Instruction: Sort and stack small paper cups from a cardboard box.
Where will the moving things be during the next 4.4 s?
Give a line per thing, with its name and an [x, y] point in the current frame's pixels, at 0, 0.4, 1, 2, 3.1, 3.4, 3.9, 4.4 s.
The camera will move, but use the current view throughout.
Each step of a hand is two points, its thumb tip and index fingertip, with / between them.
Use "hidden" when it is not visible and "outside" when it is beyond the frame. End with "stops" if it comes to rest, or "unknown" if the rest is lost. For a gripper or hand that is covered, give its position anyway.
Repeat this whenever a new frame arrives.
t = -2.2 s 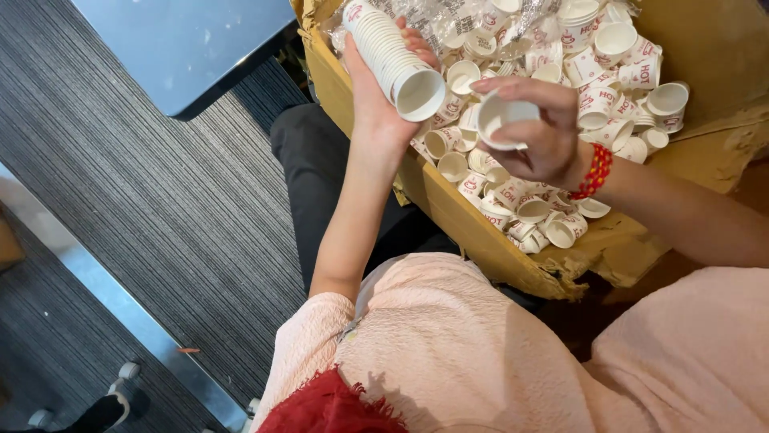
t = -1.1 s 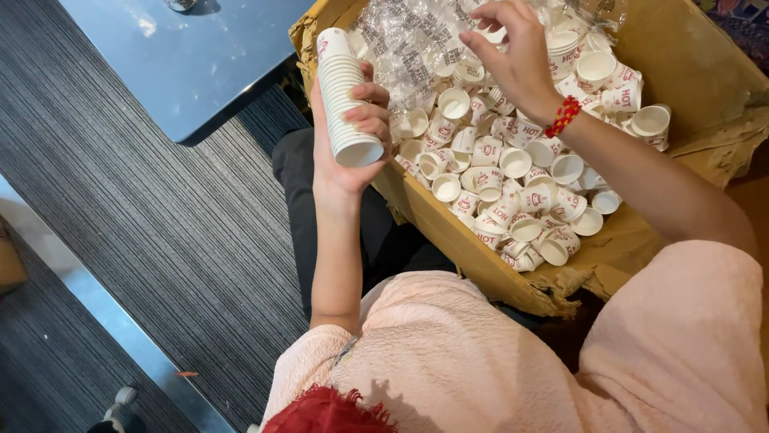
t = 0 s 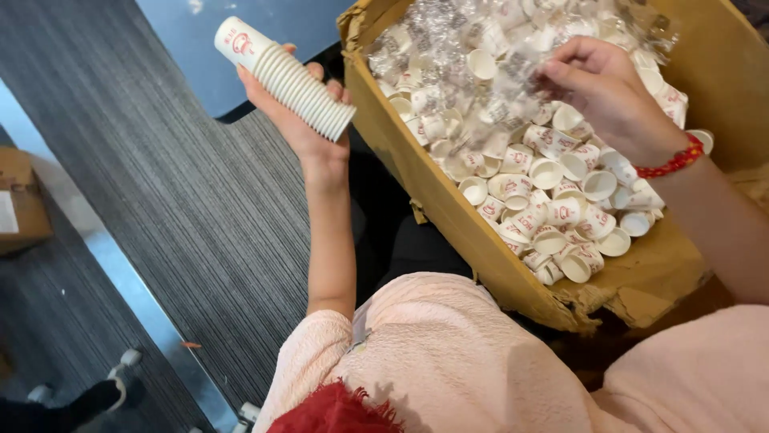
stack of white paper cups: [285, 79] [209, 47] [208, 59] [208, 59] [236, 76] [212, 92] [260, 152] [311, 158]
clear printed plastic sleeve: [502, 99] [465, 51] [254, 70] [193, 44] [231, 64] [208, 96] [279, 160] [317, 157]
left hand: [241, 80]/[295, 54] [210, 42]/[179, 23] [213, 65]/[157, 52] [188, 43]/[189, 34] [235, 101]/[228, 88] [238, 103]/[231, 94] [262, 133]/[246, 114] [309, 154]/[301, 144]
right hand: [551, 65]/[548, 66] outside outside [234, 20]/[242, 32] [268, 69]/[258, 63] [244, 57]/[249, 58] [303, 142]/[299, 131] [352, 163]/[340, 161]

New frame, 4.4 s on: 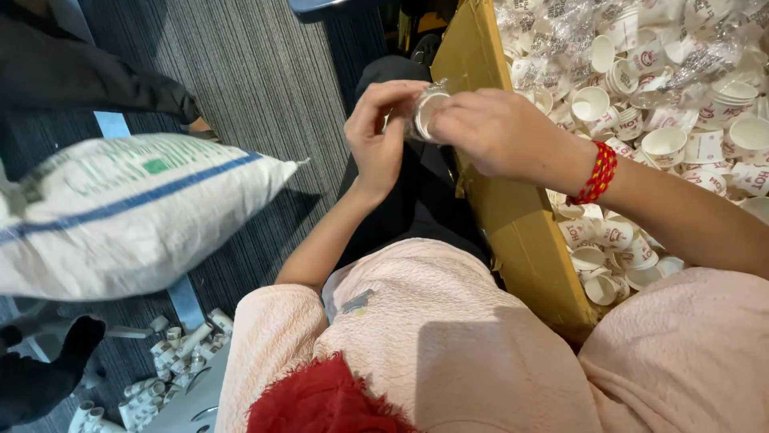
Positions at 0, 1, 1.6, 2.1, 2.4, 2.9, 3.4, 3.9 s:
stack of white paper cups: [428, 117] [473, 146] [479, 145] [488, 137] [494, 127] [437, 3] outside outside
clear printed plastic sleeve: [424, 114] [476, 131] [483, 138] [493, 137] [498, 127] [440, 2] outside outside
left hand: [415, 106]/[416, 93] [481, 164]/[454, 107] [414, 103]/[425, 76] [406, 107]/[425, 103] [408, 111]/[414, 75] [439, 39]/outside outside outside
right hand: [456, 138]/[446, 130] [469, 191]/[473, 134] [470, 215]/[486, 148] [484, 201]/[505, 151] [502, 172]/[518, 137] [502, 176]/[540, 107] [624, 206]/[682, 148] [562, 247]/[563, 200]

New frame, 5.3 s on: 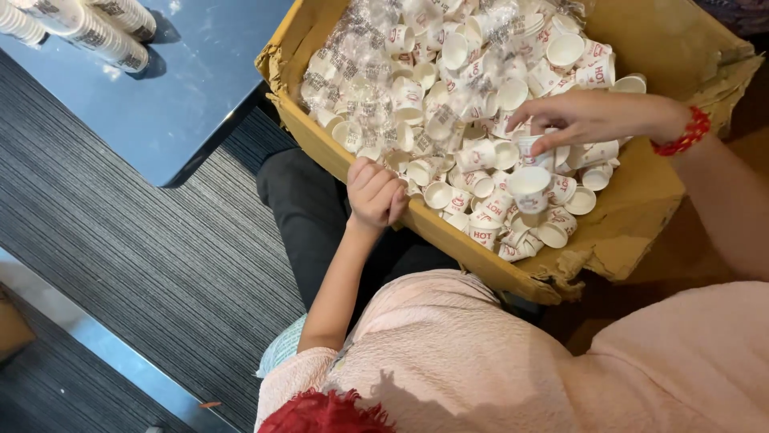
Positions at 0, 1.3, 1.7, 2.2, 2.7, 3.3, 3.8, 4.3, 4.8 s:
stack of white paper cups: hidden [535, 40] [524, 42] [501, 51] [487, 47] [519, 43] [515, 43] [515, 45] [506, 77]
left hand: [406, 185]/[403, 184] [408, 184]/[404, 183] [405, 183]/[404, 182] [406, 185]/[403, 182] [408, 182]/[403, 178] [433, 155]/[426, 130] [430, 157]/[430, 146] stops
right hand: [524, 155]/[507, 128] [547, 36]/[553, 27] [532, 51]/[534, 47] [504, 62]/[504, 70] [493, 47]/[497, 41] [525, 46]/[541, 47] [518, 57]/[528, 51] [517, 60]/[527, 54] [504, 93]/[517, 83]

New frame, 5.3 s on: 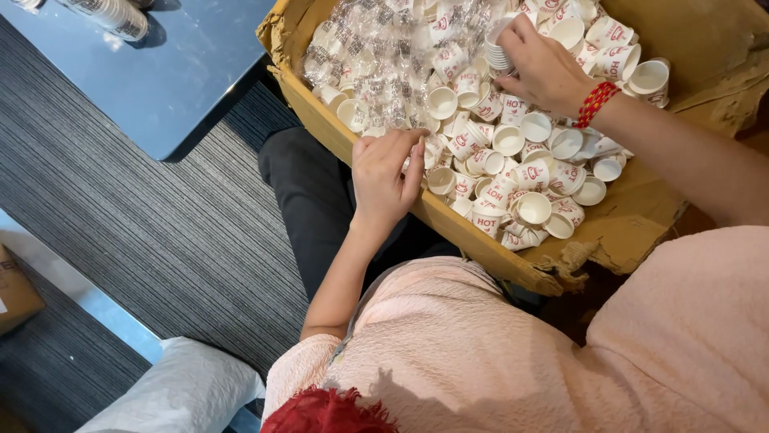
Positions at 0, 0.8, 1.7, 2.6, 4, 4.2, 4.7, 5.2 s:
stack of white paper cups: [501, 51] [440, 107] [438, 124] [438, 112] [427, 93] stops
white paper cup with red print: hidden hidden [474, 35] [457, 81] hidden hidden hidden hidden
white paper cup with red print: hidden hidden hidden hidden hidden hidden [478, 68] [447, 28]
left hand: [420, 144]/[426, 135] [469, 118]/[448, 52] [457, 137]/[431, 70] [450, 128]/[434, 65] [444, 80]/[425, 27] [455, 87]/[436, 34] [454, 90]/[436, 33] [449, 88]/[429, 32]
right hand: [499, 82]/[507, 48] [512, 6]/outside [491, 24]/[500, 51] [484, 89]/[463, 61] [474, 92]/[472, 73] [477, 106]/[468, 78] [478, 68]/[484, 60] [461, 37]/[456, 31]

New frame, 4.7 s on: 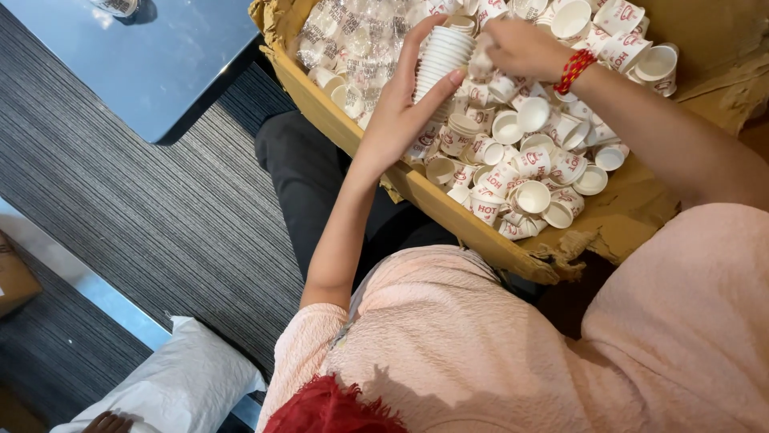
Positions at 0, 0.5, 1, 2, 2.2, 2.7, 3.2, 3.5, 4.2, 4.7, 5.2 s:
stack of white paper cups: [437, 84] [435, 84] [433, 81] [452, 91] [451, 101] [458, 108] stops
white paper cup with red print: [483, 54] [452, 12] hidden hidden hidden hidden hidden hidden hidden hidden hidden
left hand: [459, 77]/[440, 17] [453, 75]/[434, 15] [452, 75]/[433, 17] [475, 102]/[458, 20] [475, 110]/[457, 32] [462, 97]/[467, 54] [449, 89]/[470, 80] [450, 86]/[468, 88] stops
right hand: [484, 55]/[490, 47] [467, 22]/[461, 15] [463, 46]/[468, 9] [515, 37]/[496, 29] [507, 50]/[499, 46] [513, 70]/[501, 62] [513, 75]/[503, 69] [512, 78]/[504, 69] [502, 83]/[495, 72] [497, 86]/[491, 73] [491, 91]/[488, 76]

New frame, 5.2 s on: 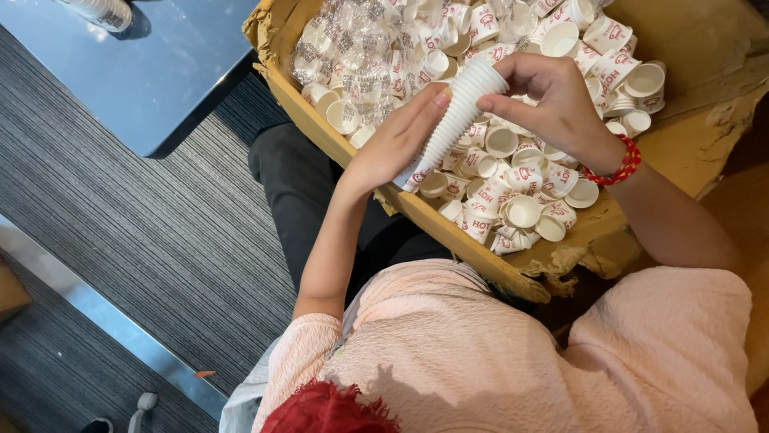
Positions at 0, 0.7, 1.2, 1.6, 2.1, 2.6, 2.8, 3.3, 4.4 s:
right hand: [485, 104]/[483, 90] [478, 111]/[477, 90] [473, 117]/[474, 90] [467, 122]/[469, 86] [467, 126]/[471, 90] [463, 129]/[472, 90] [461, 132]/[472, 91] [457, 137]/[473, 90] [446, 142]/[468, 64]

